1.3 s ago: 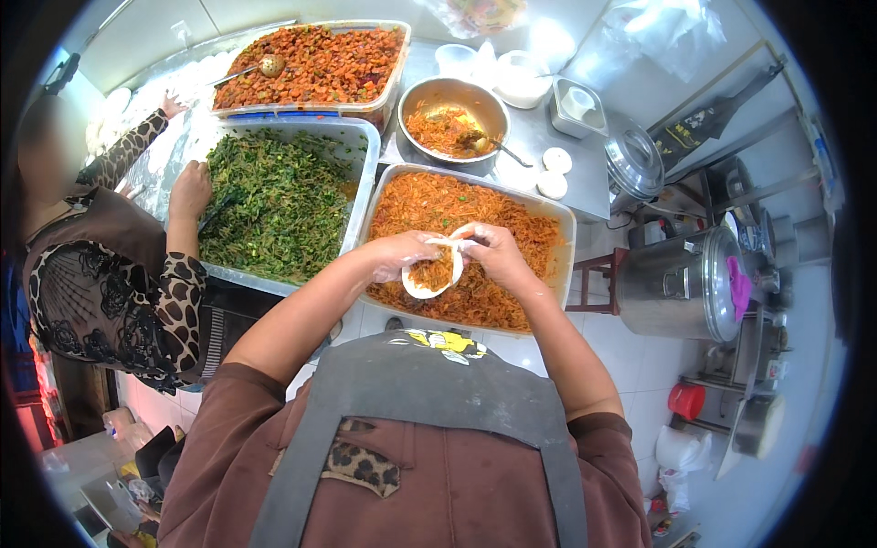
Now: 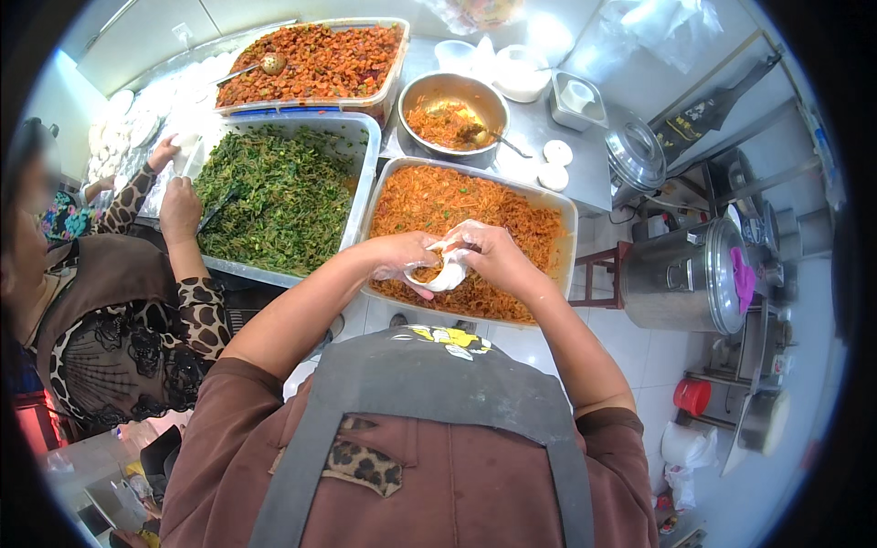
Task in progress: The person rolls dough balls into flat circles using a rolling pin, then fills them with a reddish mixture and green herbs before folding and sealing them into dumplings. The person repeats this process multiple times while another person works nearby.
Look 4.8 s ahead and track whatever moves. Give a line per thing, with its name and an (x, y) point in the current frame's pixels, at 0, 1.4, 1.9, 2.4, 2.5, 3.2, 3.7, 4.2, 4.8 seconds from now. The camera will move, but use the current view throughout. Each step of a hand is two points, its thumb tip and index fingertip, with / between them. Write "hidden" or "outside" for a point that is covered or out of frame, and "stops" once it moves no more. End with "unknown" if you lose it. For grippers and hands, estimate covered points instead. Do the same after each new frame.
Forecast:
white stuffed bun: (437, 270) (438, 272) (439, 266) (440, 256) (440, 258) (445, 246) (453, 224) (474, 193) (457, 192)
left hand: (444, 261)/(458, 252) (439, 263)/(455, 252) (441, 253)/(457, 241) (445, 245)/(456, 227) (447, 250)/(457, 231) (434, 205)/(466, 221) (429, 189)/(473, 194) (431, 150)/(480, 163) (422, 145)/(466, 144)
right hand: (459, 255)/(453, 249) (455, 255)/(451, 246) (455, 248)/(450, 240) (462, 249)/(459, 238) (464, 252)/(459, 241) (472, 248)/(468, 236) (476, 228)/(471, 213) (496, 208)/(499, 195) (487, 197)/(491, 187)

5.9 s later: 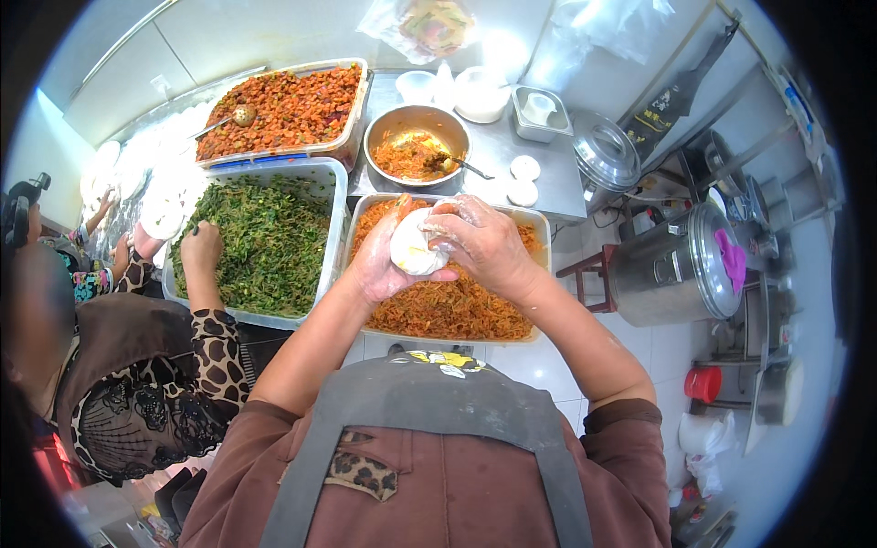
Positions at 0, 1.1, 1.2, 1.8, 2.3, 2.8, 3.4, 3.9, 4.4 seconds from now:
white stuffed bun: (418, 242) (457, 223) (457, 235) (439, 268) (464, 252) (463, 266) (369, 374) (257, 546) (199, 547)
white stuffed bun: (522, 192) (522, 192) (522, 192) (510, 196) (522, 192) (496, 239) (382, 327) (242, 519) (179, 523)
white stuffed bun: (525, 169) (525, 169) (525, 169) (525, 169) (525, 169) (526, 169) (552, 170) (338, 426) (227, 473)
left hand: (400, 196)/(445, 210) (429, 207)/(431, 195) (420, 200)/(441, 201) (419, 223)/(465, 229) (452, 206)/(484, 212) (455, 223)/(495, 221) (330, 349)/(372, 298) (224, 541)/(223, 502) (174, 546)/(168, 515)
right hand: (446, 242)/(438, 223) (458, 229)/(465, 202) (470, 224)/(460, 207) (504, 206)/(511, 181) (519, 194)/(517, 180) (525, 189)/(521, 150) (559, 158)/(545, 154) (333, 408)/(321, 409) (221, 456)/(223, 464)

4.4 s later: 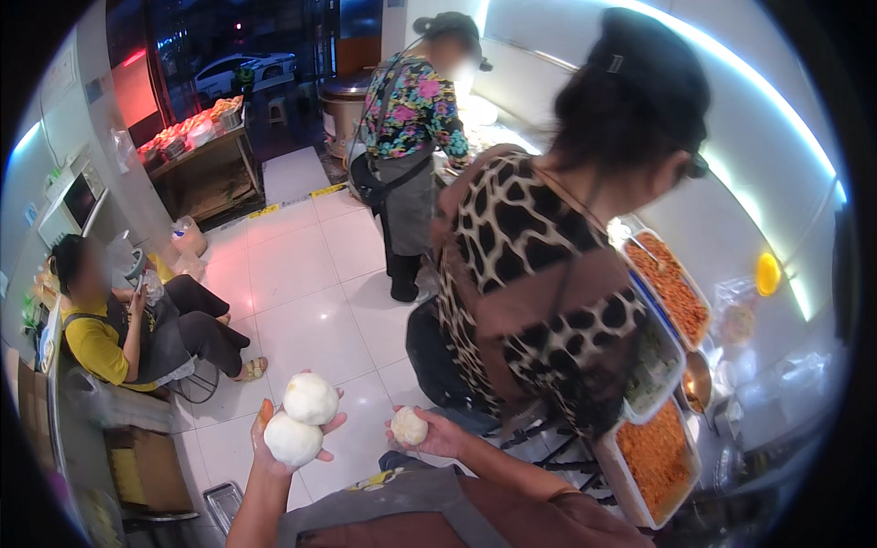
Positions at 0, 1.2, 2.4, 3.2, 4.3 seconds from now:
white stuffed bun: (292, 438) (378, 145) (483, 120) (496, 136) (488, 144)
white stuffed bun: (311, 399) (404, 129) (499, 118) (505, 137) (538, 146)
white stuffed bun: (408, 426) (468, 189) (545, 171) (549, 165) (549, 165)
left hand: (256, 396)/(304, 375) (382, 122)/(412, 132) (476, 104)/(496, 121) (491, 120)/(501, 138) (481, 130)/(494, 146)
right hand: (414, 408)/(392, 410) (484, 185)/(478, 182) (538, 170)/(547, 170) (525, 145)/(522, 131) (528, 155)/(532, 145)

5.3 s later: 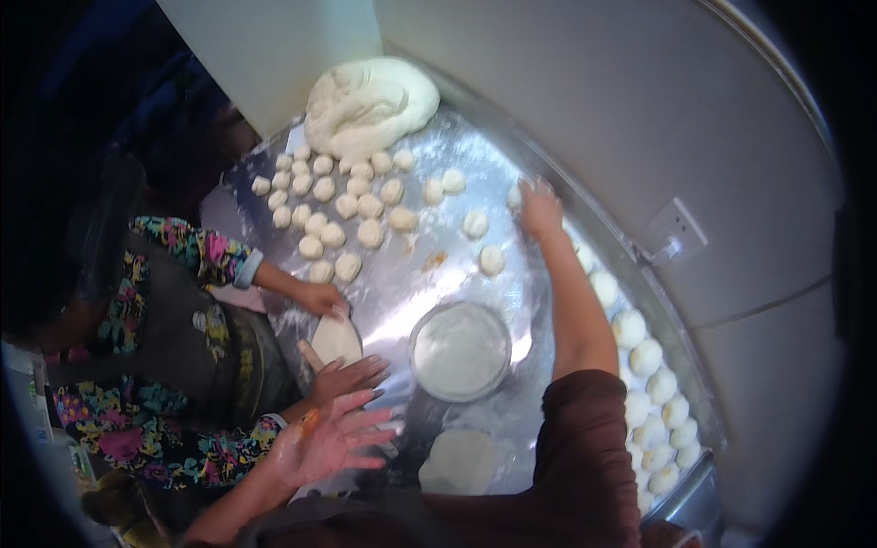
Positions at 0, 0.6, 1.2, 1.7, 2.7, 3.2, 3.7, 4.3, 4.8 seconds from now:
flat dough wrapper: (459, 463) (453, 467) (412, 474) (380, 434) (295, 521) outside outside outside hidden
stack of flat dough wrappers: hidden hidden (425, 461) (405, 421) (306, 510) outside outside outside outside
left hand: (315, 407)/(370, 396) (270, 451)/(321, 439) (257, 512)/(290, 512) (276, 501)/(298, 502) (316, 492)/(342, 516) outside outside outside outside
right hand: (521, 208)/(525, 178) (494, 453)/(518, 442) (441, 464)/(460, 464) (424, 425)/(442, 423) (324, 531)/(338, 521) outside outside outside outside

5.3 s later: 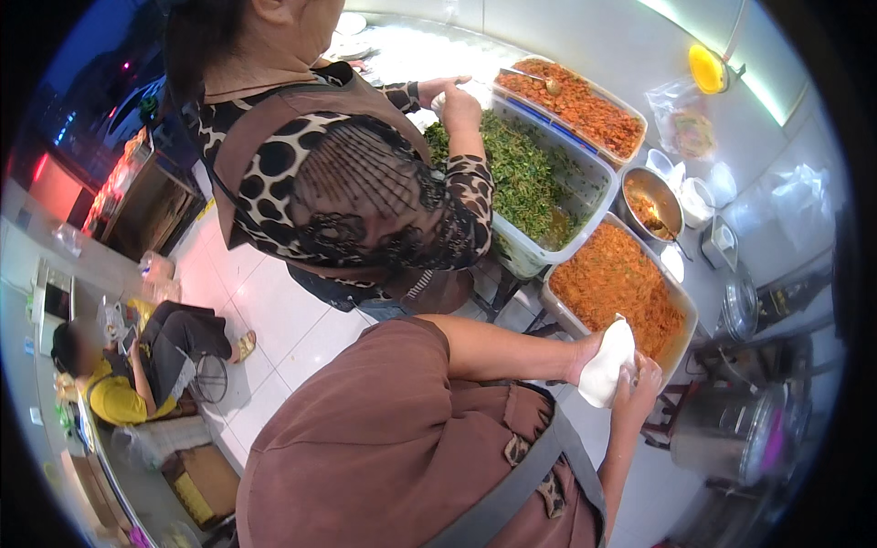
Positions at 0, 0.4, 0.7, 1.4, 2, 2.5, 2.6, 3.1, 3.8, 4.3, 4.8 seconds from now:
flat dough wrapper: (606, 363) (651, 339) (660, 336) (715, 319) (704, 296) (630, 255) (622, 244) (619, 227) (614, 236) (616, 240) (617, 242)
stack of flat dough wrappers: (606, 363) (654, 340) (664, 335) (695, 296) (679, 262) stops
metal serving spoon: (670, 236) (670, 236) (670, 236) (670, 236) (670, 236) (666, 234) (661, 234) (646, 215) (668, 208) (650, 229) (638, 222)
left hand: (631, 327)/(639, 355) (656, 300)/(671, 317) (662, 298)/(680, 314) (699, 277)/(710, 291) (701, 259)/(720, 278) (624, 232)/(632, 237) (614, 223)/(622, 227) (608, 209)/(620, 206) (603, 216)/(614, 216) (606, 220)/(619, 221) (608, 221)/(619, 225)
right hand: (626, 373)/(640, 355) (672, 333)/(675, 314) (669, 329)/(676, 318) (726, 319)/(726, 317) (715, 300)/(714, 291) (663, 251)/(668, 240) (658, 252)/(660, 243) (645, 222)/(643, 221) (673, 226)/(672, 228) (662, 251)/(658, 255) (638, 228)/(644, 228)

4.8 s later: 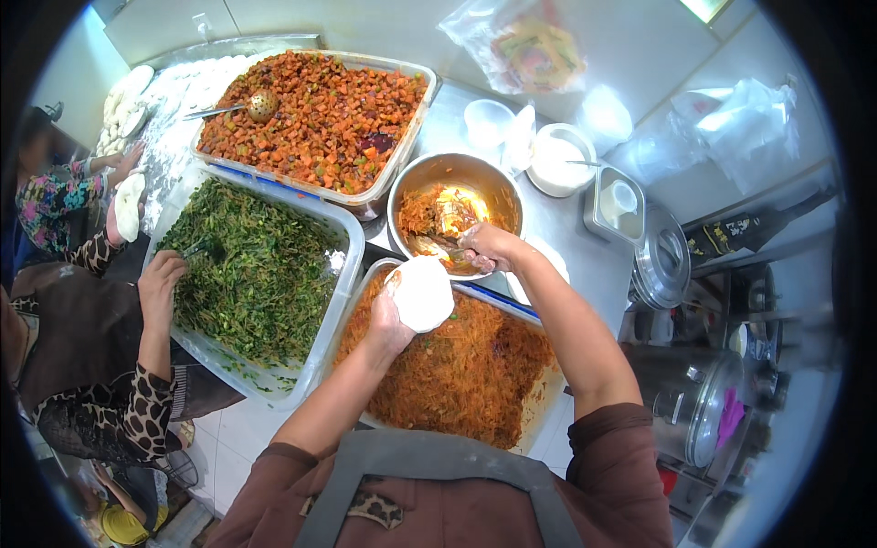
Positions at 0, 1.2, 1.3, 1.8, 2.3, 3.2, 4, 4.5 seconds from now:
flat dough wrapper: (422, 293) (471, 239) (473, 245) (488, 279) (466, 318) (463, 352) (487, 355) (509, 361)
metal serving spoon: (452, 248) (528, 268) (527, 274) (573, 330) (539, 391) (545, 416) (562, 408) (566, 412)
left hand: (399, 270)/(425, 261) (435, 211)/(470, 196) (438, 214)/(482, 203) (469, 250)/(501, 246) (450, 282)/(484, 285) (455, 323)/(482, 319) (483, 326)/(505, 327) (513, 337)/(529, 335)
right hand: (462, 246)/(469, 247) (533, 306)/(536, 272) (524, 326)/(536, 286) (558, 366)/(571, 332) (541, 412)/(548, 386) (549, 423)/(542, 407) (554, 420)/(563, 394) (537, 426)/(554, 400)

